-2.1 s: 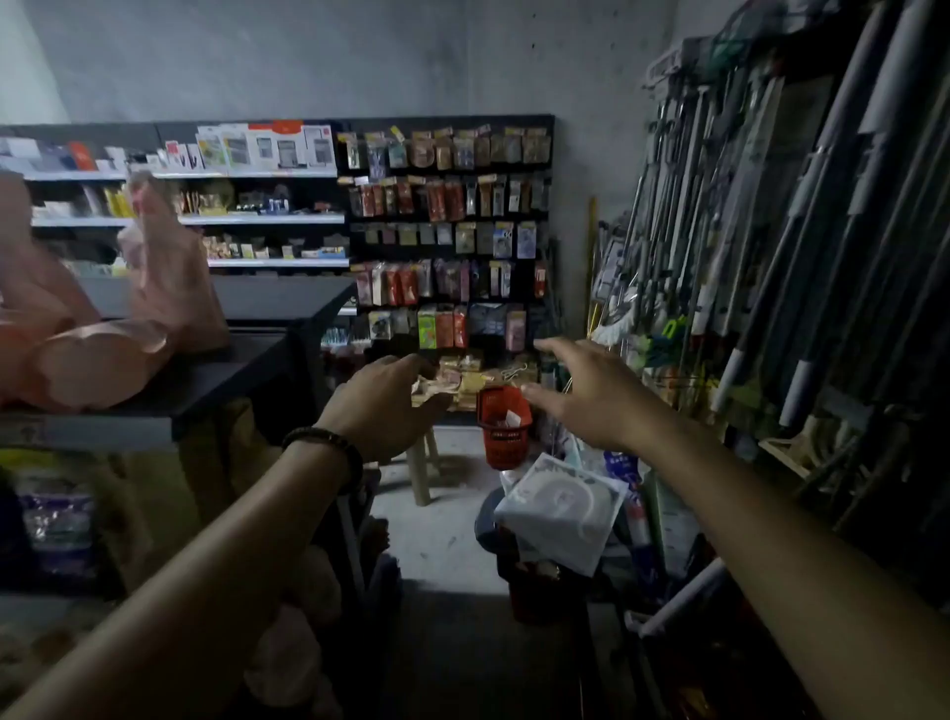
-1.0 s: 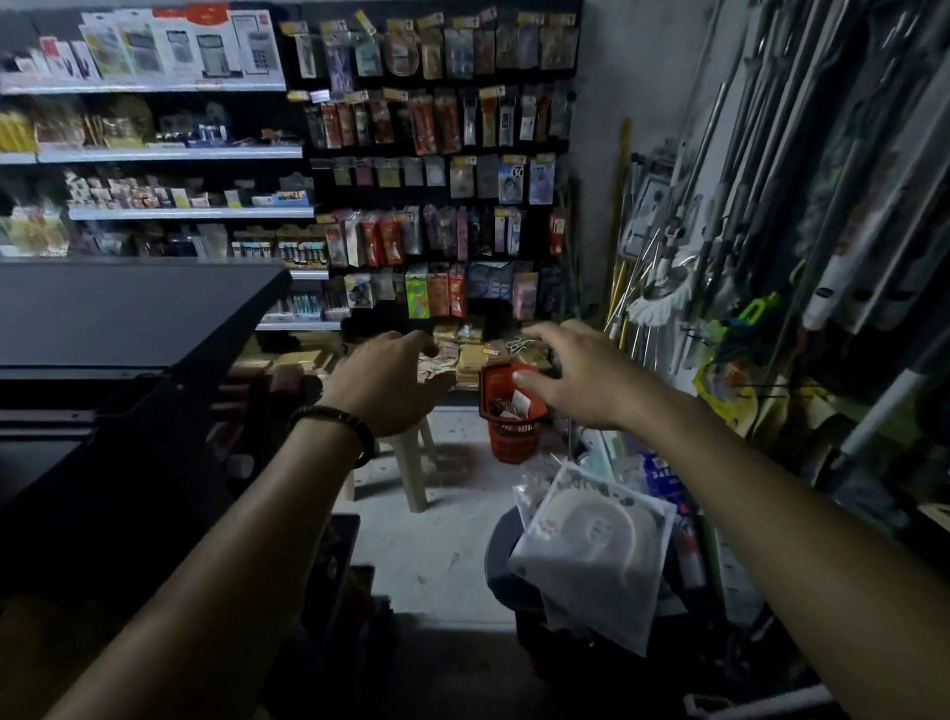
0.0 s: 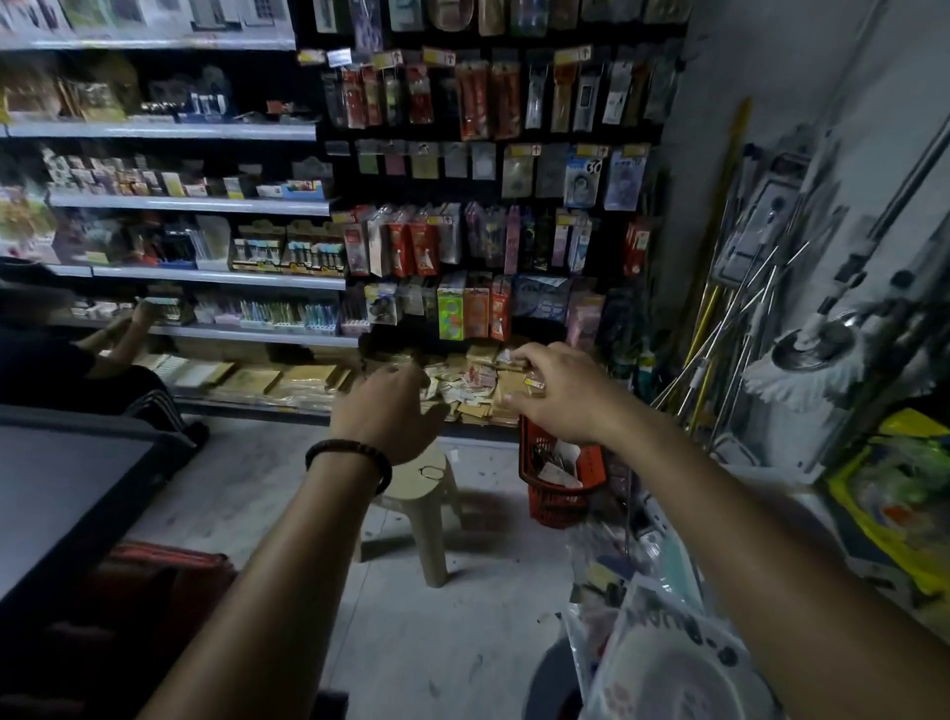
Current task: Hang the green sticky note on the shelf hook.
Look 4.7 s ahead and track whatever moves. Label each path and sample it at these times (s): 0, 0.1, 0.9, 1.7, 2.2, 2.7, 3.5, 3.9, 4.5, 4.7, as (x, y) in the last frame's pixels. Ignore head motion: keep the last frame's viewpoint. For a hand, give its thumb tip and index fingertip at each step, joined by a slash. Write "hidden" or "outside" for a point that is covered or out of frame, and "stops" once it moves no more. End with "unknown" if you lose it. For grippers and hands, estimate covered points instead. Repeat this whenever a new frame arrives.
left hand: (449, 407)/(428, 383) (446, 387)/(424, 372) (463, 292)/(451, 285) (467, 268)/(457, 273) (465, 262)/(453, 270) (445, 273)/(439, 274) (438, 338)/(439, 339) (420, 363)/(421, 362) (410, 389)/(407, 390) (412, 393)/(402, 397)
right hand: (501, 394)/(511, 352) (493, 382)/(503, 344) (488, 279)/(495, 267) (478, 261)/(484, 259) (478, 265)/(481, 267) (459, 276)/(464, 277) (453, 342)/(459, 341) (447, 359)/(454, 357) (423, 381)/(426, 383) (417, 397)/(420, 397)

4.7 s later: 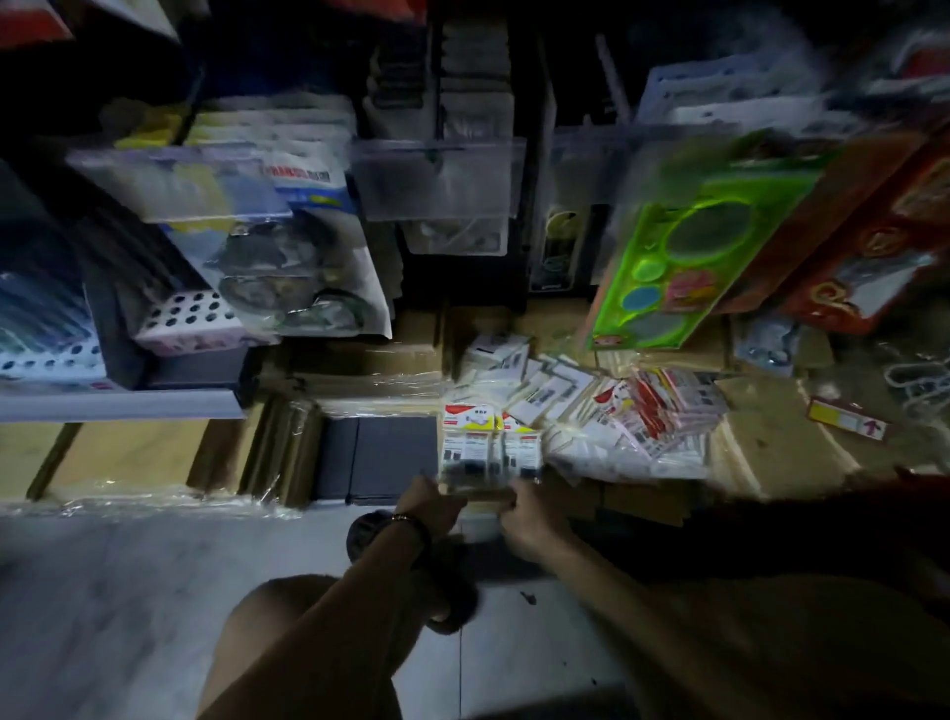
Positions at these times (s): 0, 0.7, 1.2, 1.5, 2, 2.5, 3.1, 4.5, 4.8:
green sticky note pack: (468, 441) (466, 436) (463, 433) (461, 429) (377, 437) hidden hidden hidden hidden
left hand: (471, 497)/(438, 490) (468, 469)/(465, 466) (463, 472)/(453, 464) (461, 457)/(467, 448) (472, 460)/(496, 421) unknown
right hand: (494, 517)/(495, 497) (474, 483)/(477, 464) (469, 464)/(487, 458) (467, 465)/(467, 448) (520, 448)/(496, 408) unknown

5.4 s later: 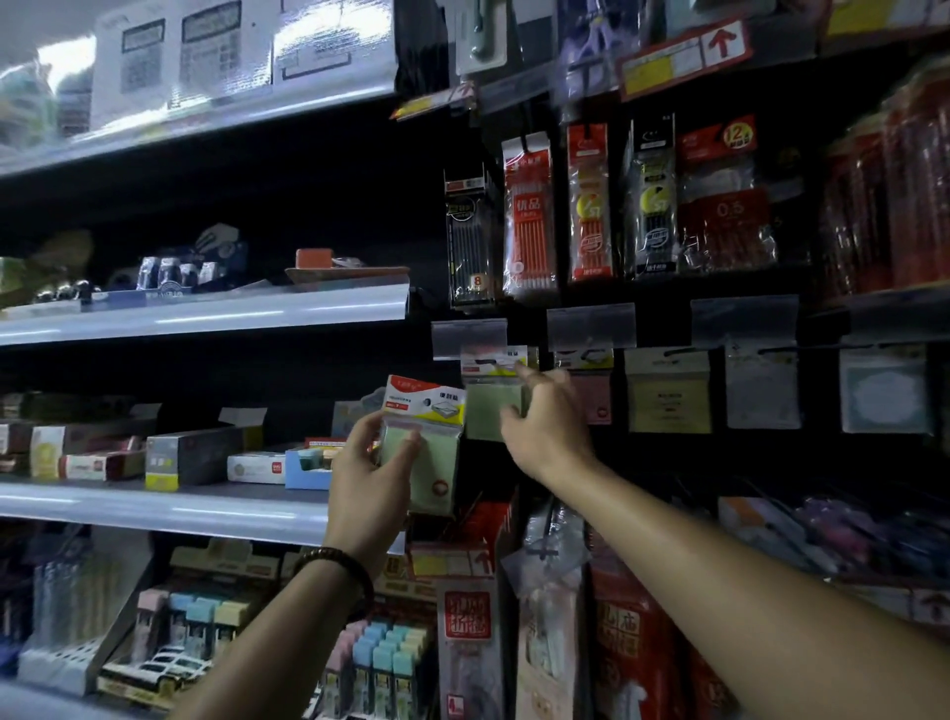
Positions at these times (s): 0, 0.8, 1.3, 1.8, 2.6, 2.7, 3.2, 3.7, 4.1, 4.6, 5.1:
green sticky note pack: (420, 445) (478, 415) (481, 403) (495, 399) hidden hidden hidden hidden hidden hidden hidden
left hand: (414, 430)/(405, 407) (464, 412)/(453, 376) (467, 399)/(454, 359) (484, 427)/(476, 384) outside outside outside outside outside outside outside
right hand: (509, 400)/(514, 361) (501, 397)/(494, 364) (505, 386)/(499, 359) (509, 420)/(506, 359) outside outside outside outside outside outside outside

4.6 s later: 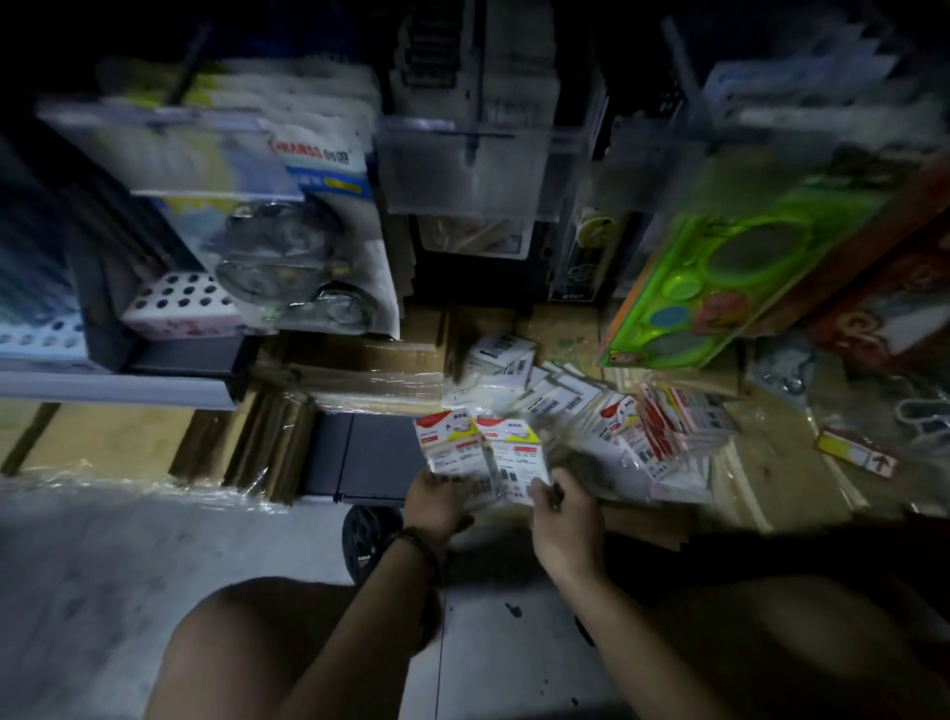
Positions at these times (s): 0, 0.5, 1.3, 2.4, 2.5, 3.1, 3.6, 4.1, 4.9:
green sticky note pack: (456, 453) (426, 451) (166, 454) hidden hidden hidden hidden hidden hidden
left hand: (470, 487)/(474, 477) (480, 481)/(434, 434) unknown
right hand: (537, 487)/(542, 506) (541, 488)/(538, 514) (572, 485)/(738, 351) unknown

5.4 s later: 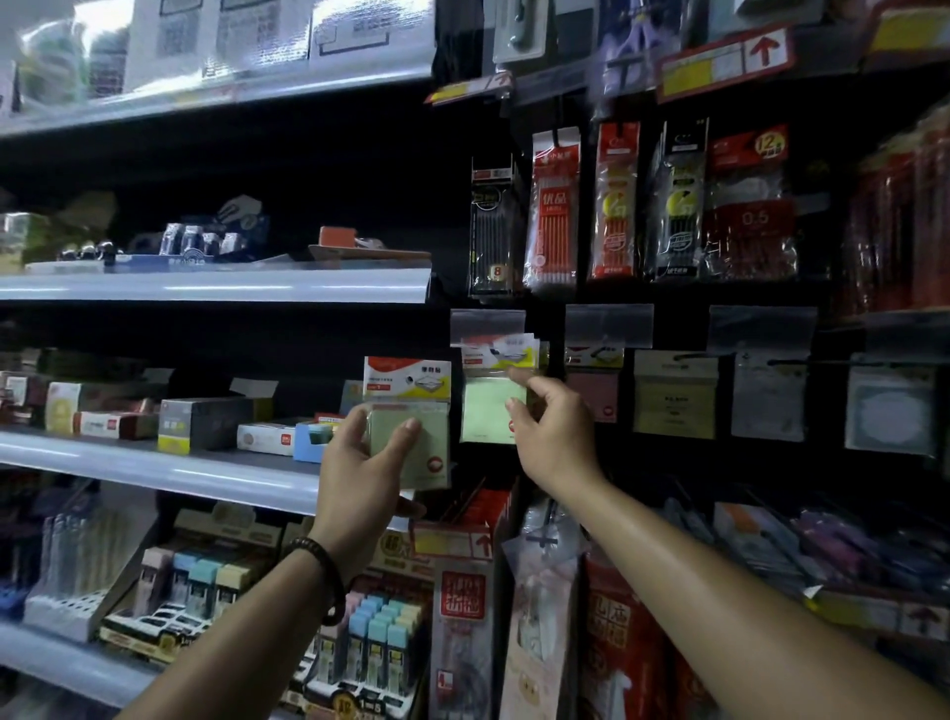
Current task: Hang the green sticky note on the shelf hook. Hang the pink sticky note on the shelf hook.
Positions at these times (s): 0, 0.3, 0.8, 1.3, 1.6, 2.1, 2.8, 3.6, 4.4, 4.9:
green sticky note pack: (494, 392) (499, 385) (519, 352) hidden hidden hidden hidden hidden hidden hidden
green sticky note pack: (407, 425) (423, 435) (474, 418) (485, 407) (483, 399) (484, 393) (498, 392) (489, 374) stops
left hand: (411, 422)/(405, 408) (411, 436)/(418, 418) (464, 421)/(454, 405) (474, 412)/(459, 391) (475, 396)/(464, 359) (469, 398)/(455, 358) (484, 418)/(479, 378) outside outside outside
right hand: (512, 399)/(506, 371) (511, 408)/(512, 363) (510, 414)/(516, 365) (504, 422)/(528, 353) (502, 405)/(511, 355) (507, 404)/(518, 357) (509, 426)/(516, 357) outside outside outside

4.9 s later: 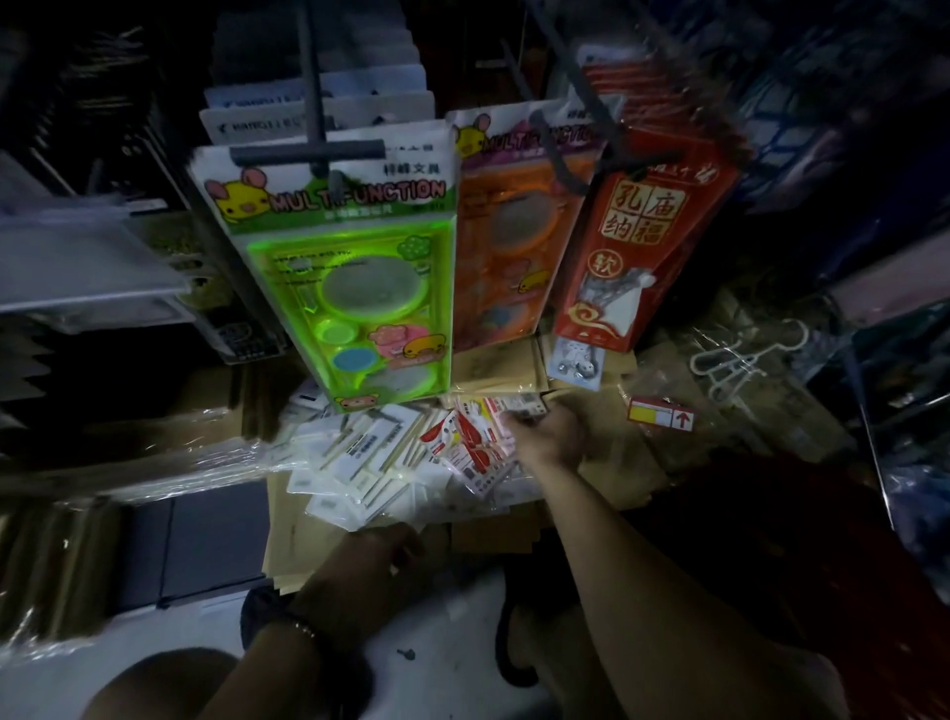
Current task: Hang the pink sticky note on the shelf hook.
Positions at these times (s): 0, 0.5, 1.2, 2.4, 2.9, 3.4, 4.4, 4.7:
pink sticky note pack: (509, 420) (504, 423) (436, 488) hidden hidden hidden hidden hidden
left hand: (431, 557)/(427, 556) (427, 560)/(421, 555) (388, 502)/(428, 537) unknown
right hand: (501, 413)/(518, 424) (505, 422)/(503, 432) (457, 521)/(463, 513) unknown

